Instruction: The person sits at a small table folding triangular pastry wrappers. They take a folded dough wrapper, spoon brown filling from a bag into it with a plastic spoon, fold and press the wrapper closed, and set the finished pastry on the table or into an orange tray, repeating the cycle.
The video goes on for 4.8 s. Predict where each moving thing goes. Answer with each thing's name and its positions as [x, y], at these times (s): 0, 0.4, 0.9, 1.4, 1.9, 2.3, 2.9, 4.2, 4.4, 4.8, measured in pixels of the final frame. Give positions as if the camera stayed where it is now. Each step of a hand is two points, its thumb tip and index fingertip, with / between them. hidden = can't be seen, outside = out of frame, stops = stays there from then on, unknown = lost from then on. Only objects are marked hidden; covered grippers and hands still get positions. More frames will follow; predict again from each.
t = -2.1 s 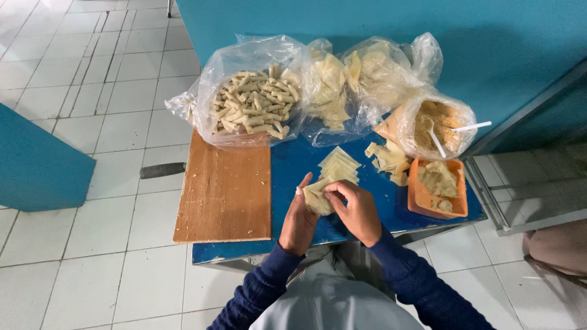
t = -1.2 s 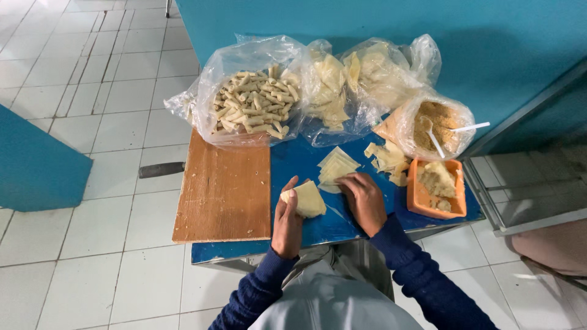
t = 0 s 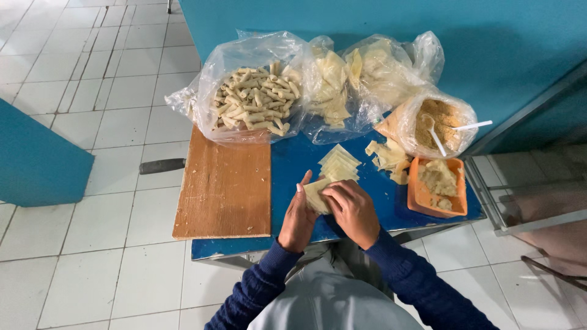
thin pale dough wrapper: [318, 192] [322, 192] [355, 170] [339, 186] [341, 179] hidden hidden hidden hidden hidden
thin pale dough wrapper: hidden hidden hidden hidden [318, 189] [325, 190] [357, 170] hidden hidden hidden
left hand: [296, 186]/[312, 171] [301, 188]/[312, 174] [307, 196]/[306, 176] [283, 190]/[297, 174] [292, 184]/[311, 170] [324, 198]/[318, 173] [303, 189]/[309, 174] [327, 201]/[326, 181] [328, 203]/[325, 179] [323, 202]/[323, 178]
right hand: [326, 197]/[325, 191] [326, 197]/[326, 193] [364, 165]/[361, 165] [347, 203]/[340, 193] [326, 203]/[324, 194] [333, 201]/[333, 202] [365, 179]/[366, 176] [339, 197]/[335, 202] [339, 197]/[337, 202] [344, 193]/[343, 198]

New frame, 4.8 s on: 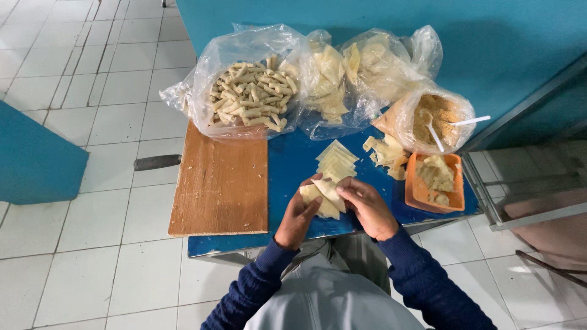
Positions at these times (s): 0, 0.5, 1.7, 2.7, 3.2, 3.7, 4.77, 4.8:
stack of pale dough wrappers: [316, 198] [298, 190] [312, 198] [316, 192] [316, 197] [275, 192] [250, 197] [250, 197]
thin pale dough wrapper: hidden hidden hidden [318, 190] [321, 192] [335, 204] [338, 211] [338, 211]
left hand: [320, 198]/[320, 174] [291, 188]/[291, 169] [311, 193]/[311, 178] [296, 184]/[312, 166] [322, 198]/[319, 171] [271, 191]/[266, 177] [329, 235]/[332, 214] [329, 235]/[332, 214]
right hand: [341, 189]/[340, 194] [351, 205]/[345, 195] [356, 176]/[352, 176] [324, 201]/[323, 194] [332, 202]/[331, 204] [359, 193]/[358, 188] [407, 214]/[434, 174] [406, 213]/[434, 174]

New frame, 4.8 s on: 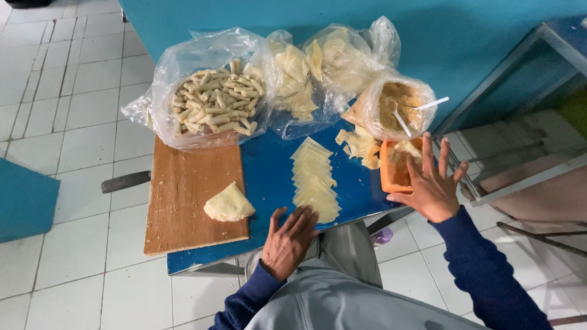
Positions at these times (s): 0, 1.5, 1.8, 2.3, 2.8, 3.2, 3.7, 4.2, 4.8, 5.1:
left hand: [316, 232]/[315, 211] [313, 232]/[311, 206] [314, 230]/[311, 205] [315, 226]/[312, 206] [323, 227]/[313, 208] [324, 221]/[309, 199] [319, 209]/[312, 188] [317, 207]/[311, 189] [322, 208]/[311, 191] [322, 205]/[311, 188]
right hand: [388, 201]/[409, 159] [342, 209]/[317, 191] [347, 207]/[325, 190] [346, 210]/[315, 196] [345, 199]/[319, 178] [343, 187]/[312, 172] [343, 190]/[310, 176] [349, 185]/[322, 168] [342, 178]/[318, 159] [324, 161]/[308, 149]

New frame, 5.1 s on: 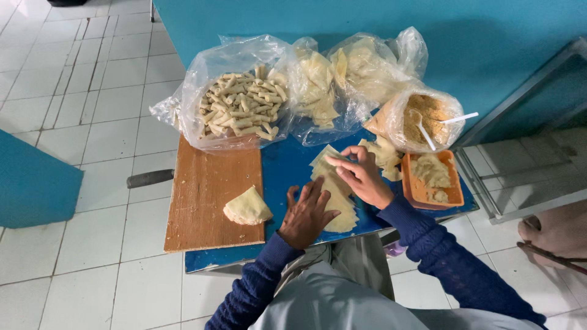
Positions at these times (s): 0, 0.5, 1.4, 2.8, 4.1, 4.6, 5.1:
left hand: [337, 213]/[326, 195] [337, 212]/[326, 196] [326, 192]/[320, 169] [325, 185]/[318, 162] [326, 182]/[322, 163] [327, 182]/[322, 162] [326, 180]/[322, 156]
right hand: [341, 169]/[326, 156] [336, 187]/[328, 164] [353, 170]/[325, 153] [368, 187]/[346, 169] [348, 160]/[346, 153] [346, 154]/[326, 141] [433, 133]/[440, 127]

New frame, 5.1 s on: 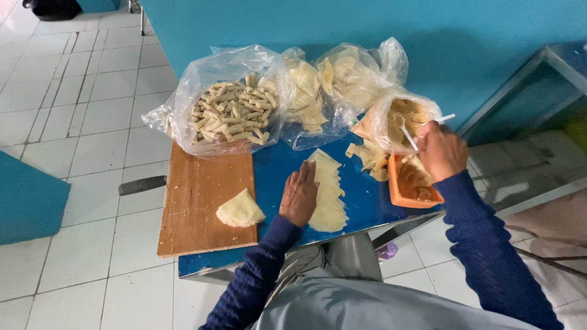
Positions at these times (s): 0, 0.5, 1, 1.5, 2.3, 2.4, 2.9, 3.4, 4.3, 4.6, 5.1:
white plastic spoon: [407, 135] [405, 139] [409, 151] [345, 222] [379, 191] [401, 160] [402, 136] stops
left hand: [317, 184]/[312, 161] [315, 218]/[304, 207] [313, 223]/[304, 218] [309, 219]/[308, 219] [318, 230]/[316, 218] [317, 233]/[316, 217] [315, 223]/[316, 217] [313, 221]/[314, 215] [319, 229]/[319, 219] stops
right hand: [417, 136]/[423, 131] [418, 150]/[414, 141] [426, 167]/[420, 158] [368, 232]/[358, 221] [403, 209]/[396, 193] [423, 180]/[416, 166] [354, 227]/[351, 223] [342, 237]/[345, 223] [338, 228]/[337, 220] [347, 237]/[349, 220] [340, 237]/[342, 224]

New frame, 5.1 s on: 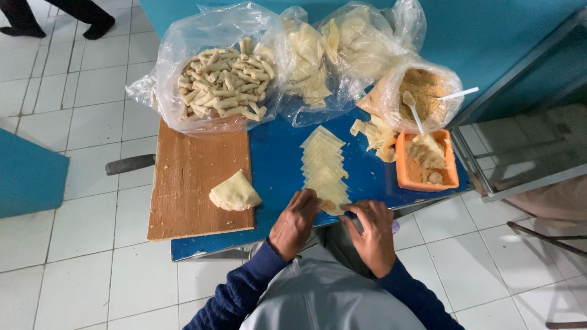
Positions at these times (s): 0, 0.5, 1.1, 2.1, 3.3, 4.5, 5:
thin pale dough wrapper: [331, 203] [330, 201] [330, 203] [323, 207] [325, 201] [326, 192] [323, 182]
left hand: [317, 210]/[318, 202] [317, 210]/[317, 203] [316, 210]/[317, 202] [315, 221]/[308, 201] [318, 209]/[323, 203] [323, 197]/[324, 192] [325, 219]/[326, 195]
right hand: [341, 218]/[344, 206] [346, 215]/[344, 206] [343, 212]/[343, 207] [342, 222]/[337, 206] [332, 208]/[330, 198] [341, 204]/[330, 188] [349, 189]/[328, 166]

